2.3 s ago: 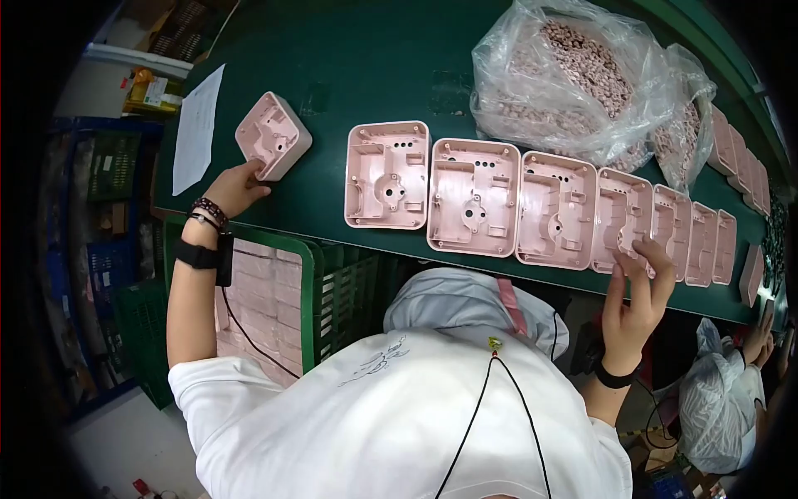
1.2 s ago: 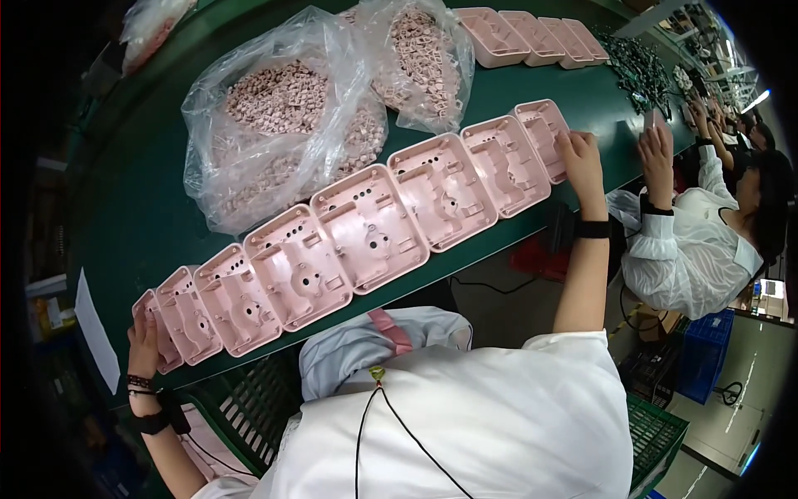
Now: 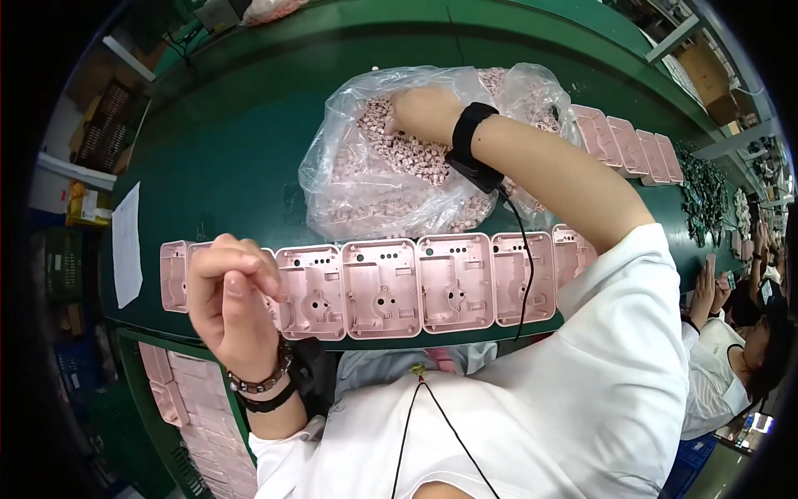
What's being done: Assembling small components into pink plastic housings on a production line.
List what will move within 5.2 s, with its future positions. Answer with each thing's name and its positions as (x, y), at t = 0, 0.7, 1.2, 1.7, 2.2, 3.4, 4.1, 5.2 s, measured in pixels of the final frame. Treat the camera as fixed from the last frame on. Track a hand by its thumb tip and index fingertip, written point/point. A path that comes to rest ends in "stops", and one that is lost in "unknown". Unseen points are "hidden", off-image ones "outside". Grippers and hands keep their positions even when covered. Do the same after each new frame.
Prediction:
handful of small pink button pieces: hidden hidden (542, 296) (535, 307) (530, 296) hidden (489, 292) (445, 268)
small pink button strip: hidden hidden hidden (570, 295) (563, 281) (512, 294) (524, 296) hidden
left hand: (233, 278)/(253, 260) (385, 265)/(418, 247) (502, 252)/(533, 252) (563, 308)/(562, 299) (555, 299)/(557, 283) (504, 248)/(525, 250) (521, 303)/(519, 285) (458, 269)/(431, 257)
right hand: (393, 127)/(393, 113) (396, 322)/(398, 307) (530, 318)/(567, 273) (565, 311)/(578, 287) (579, 283)/(581, 277) (510, 308)/(518, 288) (527, 305)/(535, 287) (526, 246)/(529, 239)

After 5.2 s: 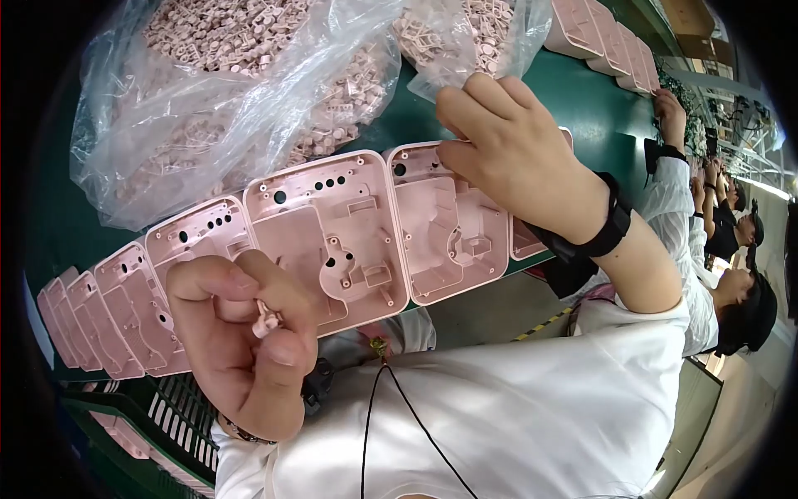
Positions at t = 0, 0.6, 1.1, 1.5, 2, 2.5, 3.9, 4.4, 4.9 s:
handful of small pink button pieces: (266, 322) (257, 344) (223, 380) (216, 400) (217, 388) (143, 391) (140, 360) (147, 361) (182, 364)
small pink button strip: hidden hidden (281, 321) (273, 373) (275, 365) hidden hidden hidden hidden
left hand: (291, 338)/(239, 279) (273, 387)/(238, 304) (259, 363)/(257, 309) (262, 400)/(262, 356) (255, 366)/(241, 361) (92, 372)/(120, 352) (104, 303)/(109, 326) (112, 305)/(119, 328) (130, 310)/(146, 296)
right hand: (465, 168)/(472, 157) (485, 165)/(487, 160) (411, 302)/(389, 287) (274, 413)/(237, 405) (298, 382)/(274, 382) (329, 186)/(341, 185) (365, 213)/(326, 192) (370, 210)/(334, 181) (223, 369)/(180, 353)

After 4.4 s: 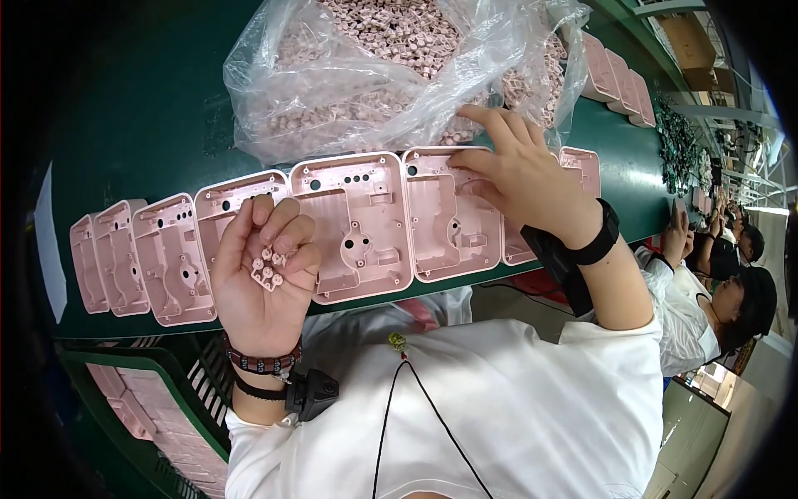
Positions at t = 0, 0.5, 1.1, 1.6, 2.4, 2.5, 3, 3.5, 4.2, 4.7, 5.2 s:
handful of small pink button pieces: (267, 268) (318, 271) (304, 296) (258, 299) (200, 301) (198, 298) (203, 296) (200, 289) (211, 308) hidden hidden
small pink button strip: hidden hidden hidden (326, 324) hidden hidden hidden hidden hidden hidden (313, 197)
left hand: (241, 206)/(250, 223) (276, 208)/(316, 192) (284, 283)/(323, 274) (312, 314)/(337, 322) (156, 309)/(176, 253) (157, 306)/(177, 252) (164, 303)/(184, 255) (195, 287)/(182, 258) (193, 314)/(197, 281) (213, 309)/(226, 273) (320, 374)/(308, 342)
right hand: (477, 186)/(460, 160) (374, 272)/(347, 243) (356, 303)/(337, 285) (354, 333)/(353, 332) (370, 184)/(372, 174) (369, 188)/(371, 179) (354, 178)/(356, 170) (368, 180)/(366, 172) (373, 183)/(351, 175) (260, 306)/(224, 293) (310, 358)/(295, 342)

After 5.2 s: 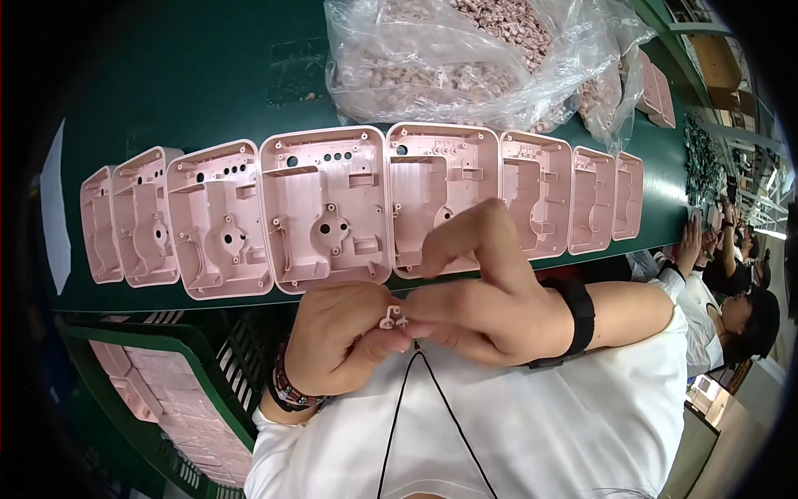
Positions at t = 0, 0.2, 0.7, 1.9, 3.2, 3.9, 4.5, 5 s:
handful of small pink button pieces: hidden hidden (191, 289) (390, 378) hidden hidden hidden hidden
small pink button strip: (394, 318) (387, 330) hidden hidden hidden (321, 152) stops
left hand: (420, 350)/(397, 314) (413, 366)/(381, 319) (203, 307)/(190, 247) (387, 394)/(362, 347) unknown
right hand: (413, 332)/(407, 312) (415, 327)/(404, 316) (338, 162)/(338, 151) (423, 364)/(396, 397) (284, 116)/(262, 116) (499, 7)/(498, 1) (482, 8)/(482, 3) (499, 15)/(506, 3)

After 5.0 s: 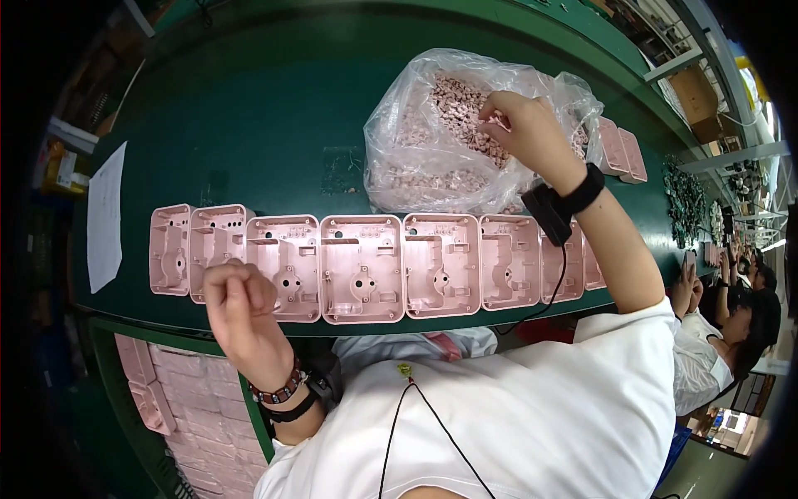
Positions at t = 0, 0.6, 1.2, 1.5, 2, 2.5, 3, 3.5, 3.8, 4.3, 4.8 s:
small pink button strip: hidden (383, 229) (360, 185) (319, 297) (245, 343) (175, 383) (173, 397) (176, 324) (163, 352) (186, 389) (204, 398)
small pink button strip: hidden hidden hidden (402, 214) (241, 328) (216, 249) hidden hidden hidden hidden hidden
left hand: (237, 275)/(248, 274) (375, 237)/(385, 205) (351, 189)/(372, 188) (326, 292)/(334, 289) (258, 326)/(260, 314) (178, 382)/(165, 351) (174, 408)/(164, 382) (174, 326)/(168, 304) (169, 360)/(160, 339) (198, 393)/(182, 374) (229, 387)/(203, 382)
right hand: (482, 135)/(486, 125) (398, 240)/(395, 219) (489, 117)/(493, 102) (407, 225)/(390, 192) (265, 330)/(241, 331) (228, 246)/(217, 240) (241, 236)/(234, 233) (266, 215)/(259, 206) (192, 254)/(188, 247) (205, 385)/(180, 380) (205, 392)/(192, 385)

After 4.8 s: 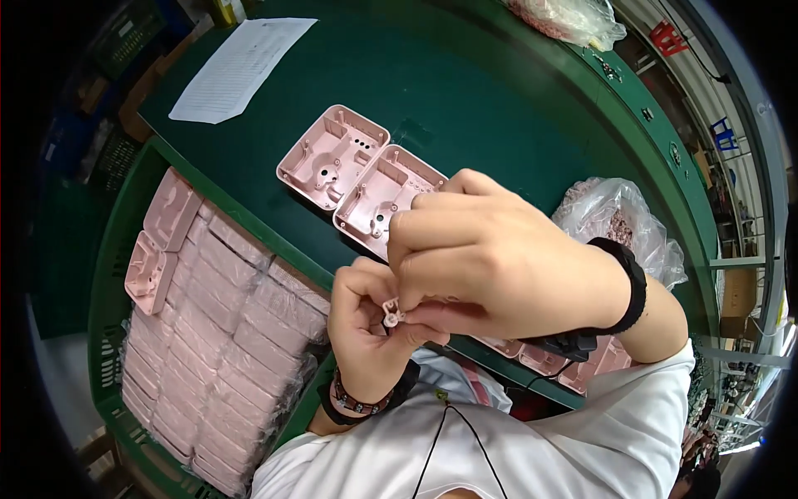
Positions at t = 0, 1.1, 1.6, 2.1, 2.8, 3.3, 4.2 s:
left hand: (447, 318)/(395, 294) (304, 300)/(324, 292) (316, 287)/(334, 291) (367, 234)/(388, 249) (614, 260)/(600, 280) (681, 332)/(667, 340) (637, 348)/(641, 358)
right hand: (420, 308)/(423, 291) (387, 147)/(381, 142) (383, 138)/(362, 134) (721, 258)/(720, 247) (654, 278)/(653, 275) (663, 260)/(659, 254) (656, 379)/(665, 368)

